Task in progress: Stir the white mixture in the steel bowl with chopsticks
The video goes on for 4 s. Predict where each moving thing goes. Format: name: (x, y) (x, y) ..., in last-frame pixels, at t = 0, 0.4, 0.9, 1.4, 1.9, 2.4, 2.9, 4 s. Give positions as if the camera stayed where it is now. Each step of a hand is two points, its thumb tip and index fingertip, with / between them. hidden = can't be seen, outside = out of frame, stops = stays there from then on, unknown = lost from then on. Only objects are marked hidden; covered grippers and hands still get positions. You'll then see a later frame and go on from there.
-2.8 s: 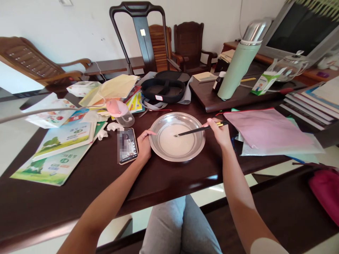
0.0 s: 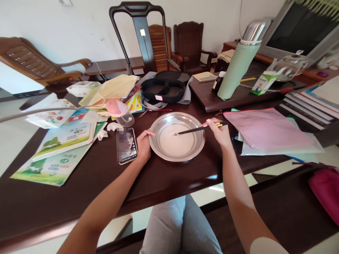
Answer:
black chopsticks with gold bands: (202, 128) (199, 134) (199, 132) (199, 131) (199, 131) (200, 129) (201, 128) (211, 128)
right hand: (207, 119)/(204, 128) (203, 123)/(201, 132) (204, 123)/(201, 130) (204, 123)/(201, 130) (204, 123)/(201, 130) (205, 122)/(201, 129) (206, 120)/(203, 128) (217, 114)/(212, 127)

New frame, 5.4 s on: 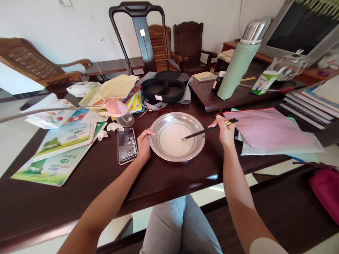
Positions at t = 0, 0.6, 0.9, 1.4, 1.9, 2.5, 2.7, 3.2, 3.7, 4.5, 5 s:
black chopsticks with gold bands: (210, 130) (201, 132) (211, 129) (204, 132) (201, 134) (201, 129) (212, 130) (210, 131) (206, 132) (213, 128) (212, 129)
right hand: (216, 115)/(211, 128) (206, 121)/(204, 130) (215, 115)/(211, 128) (209, 120)/(205, 130) (206, 122)/(203, 132) (206, 121)/(202, 128) (217, 114)/(213, 127) (215, 116)/(210, 129) (211, 118)/(208, 130) (218, 114)/(212, 127) (218, 115)/(212, 128)

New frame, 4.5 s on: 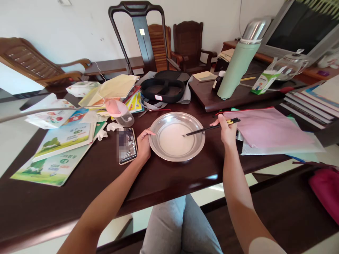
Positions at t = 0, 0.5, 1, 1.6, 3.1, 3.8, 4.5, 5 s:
black chopsticks with gold bands: (212, 128) (212, 129) (208, 131) (204, 128) (212, 129) (203, 128) (206, 132) (202, 133)
right hand: (218, 114)/(212, 127) (218, 114)/(212, 127) (213, 117)/(208, 129) (209, 119)/(206, 128) (218, 114)/(212, 127) (208, 120)/(204, 129) (211, 118)/(207, 130) (206, 121)/(203, 131)

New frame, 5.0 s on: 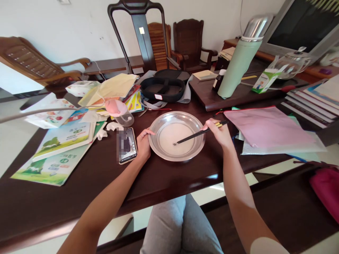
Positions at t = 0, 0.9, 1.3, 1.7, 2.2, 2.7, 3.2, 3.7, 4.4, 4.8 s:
black chopsticks with gold bands: (202, 132) (199, 132) (204, 132) (202, 133) (201, 133) (199, 133) (198, 132) (200, 130) (209, 132) (209, 130)
right hand: (207, 120)/(203, 130) (205, 122)/(203, 131) (209, 119)/(206, 130) (207, 121)/(204, 132) (205, 123)/(202, 133) (204, 124)/(201, 132) (203, 124)/(201, 131) (205, 121)/(203, 130) (213, 117)/(210, 130) (213, 117)/(209, 129)

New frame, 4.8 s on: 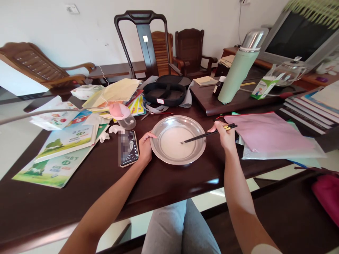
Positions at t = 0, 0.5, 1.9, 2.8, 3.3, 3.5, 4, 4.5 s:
black chopsticks with gold bands: (210, 134) (208, 136) (201, 138) (201, 135) (207, 133) (203, 138) (199, 137) (201, 134)
right hand: (214, 122)/(210, 133) (212, 122)/(210, 135) (205, 128)/(203, 137) (206, 127)/(203, 134) (211, 122)/(208, 133) (206, 128)/(204, 137) (204, 128)/(202, 135) (205, 127)/(203, 134)

